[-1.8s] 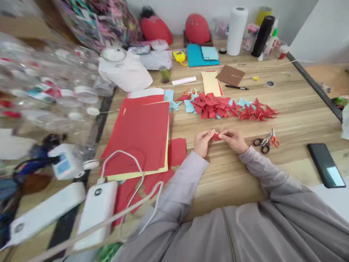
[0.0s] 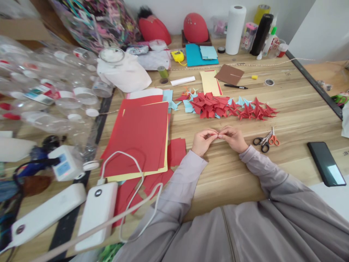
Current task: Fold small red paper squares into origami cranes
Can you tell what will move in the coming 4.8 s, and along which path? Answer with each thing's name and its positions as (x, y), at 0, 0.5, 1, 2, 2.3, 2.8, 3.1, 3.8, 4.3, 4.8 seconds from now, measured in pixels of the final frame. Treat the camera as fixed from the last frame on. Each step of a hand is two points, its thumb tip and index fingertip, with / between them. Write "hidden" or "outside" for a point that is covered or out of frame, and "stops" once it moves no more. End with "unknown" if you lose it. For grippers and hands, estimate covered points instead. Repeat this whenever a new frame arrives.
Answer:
right hand: (218, 136)/(219, 137) (217, 137)/(217, 134) (218, 137)/(216, 134) (218, 137)/(219, 137) (219, 134)/(220, 135) (219, 135)/(219, 135) (219, 136)/(220, 136) (217, 137)/(218, 132) (219, 133)/(221, 126) (219, 135)/(220, 133)

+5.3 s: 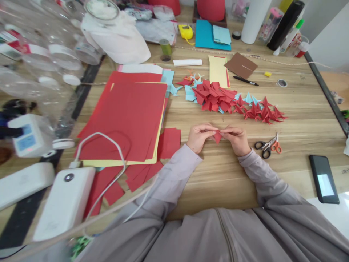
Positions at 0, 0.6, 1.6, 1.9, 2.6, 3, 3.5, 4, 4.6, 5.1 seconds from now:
left hand: (218, 132)/(217, 130) (224, 134)/(222, 133) (220, 131)/(219, 132) (220, 133)/(220, 134) (221, 132)/(219, 134) (223, 132)/(218, 134) (221, 130)/(218, 133) (220, 130)/(217, 132) (220, 131)/(218, 126) (215, 124)/(214, 130)

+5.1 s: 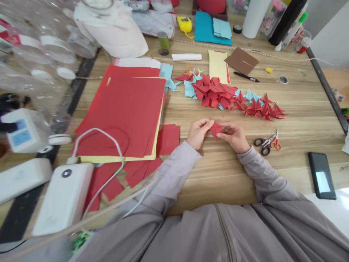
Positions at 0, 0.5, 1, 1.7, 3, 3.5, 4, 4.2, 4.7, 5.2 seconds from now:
left hand: (215, 121)/(214, 127) (220, 128)/(217, 127) (221, 127)/(215, 136) (223, 130)/(220, 125) (217, 129)/(215, 127) (218, 129)/(219, 131) (215, 125)/(214, 125) (218, 128)/(217, 128) (215, 124)/(214, 124) (219, 128)/(220, 123)
right hand: (216, 135)/(218, 127) (222, 127)/(221, 128) (226, 125)/(227, 125) unknown

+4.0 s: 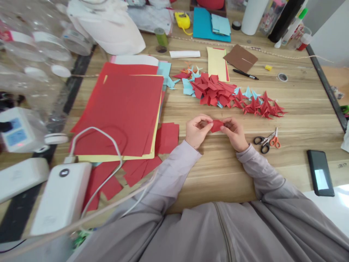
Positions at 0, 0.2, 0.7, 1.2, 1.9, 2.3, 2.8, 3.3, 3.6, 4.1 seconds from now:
left hand: (214, 124)/(213, 123) (217, 126)/(216, 126) (214, 123)/(213, 122) (218, 126)/(219, 121) (219, 125)/(218, 122) (217, 123)/(214, 122) (221, 127)/(217, 129) (220, 126)/(214, 121) (220, 127)/(218, 120) (216, 131)/(217, 124)
right hand: (220, 127)/(222, 124) (220, 131)/(222, 126) (222, 125)/(222, 120) (222, 125)/(220, 124) (223, 122)/(222, 124) (227, 120)/(226, 121) (225, 121)/(225, 121) stops

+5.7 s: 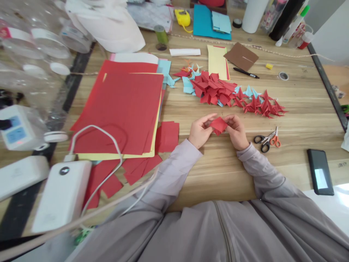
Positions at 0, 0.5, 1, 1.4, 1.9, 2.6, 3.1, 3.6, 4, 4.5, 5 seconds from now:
small red origami paper: (219, 125) (219, 127) (219, 130) (217, 133) (217, 132) (221, 127) (219, 129) (219, 131) (220, 129) (222, 127) (222, 127)
left hand: (218, 126)/(218, 117) (218, 125)/(217, 122) (220, 125)/(219, 123) (220, 123)/(223, 124) (220, 123)/(222, 123) (217, 121)/(219, 120) (218, 125)/(220, 122) (220, 124)/(222, 122) (217, 120)/(219, 120) stops
right hand: (221, 124)/(224, 121) (221, 125)/(222, 122) (219, 126)/(220, 124) (218, 130)/(219, 131) (217, 128)/(218, 128) (220, 124)/(222, 124) (219, 126)/(221, 125) (216, 128)/(220, 127) (219, 125)/(221, 124) stops

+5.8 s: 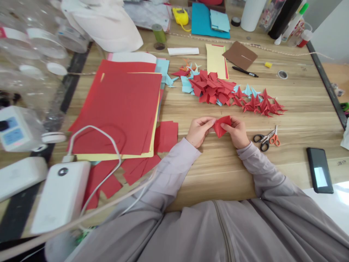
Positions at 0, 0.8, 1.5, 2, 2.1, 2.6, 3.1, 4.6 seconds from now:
small red origami paper: (221, 126) (221, 128) (220, 128) (219, 131) (219, 131) (218, 133) stops
left hand: (216, 120)/(217, 121) (221, 126)/(217, 124) (222, 128)/(221, 121) (223, 129)/(222, 124) (223, 129)/(222, 124) (224, 130)/(223, 127) (224, 132)/(225, 126) (222, 128)/(223, 128)
right hand: (220, 124)/(221, 121) (219, 126)/(220, 123) (218, 126)/(221, 123) (215, 129)/(218, 127) (214, 130)/(218, 128) stops

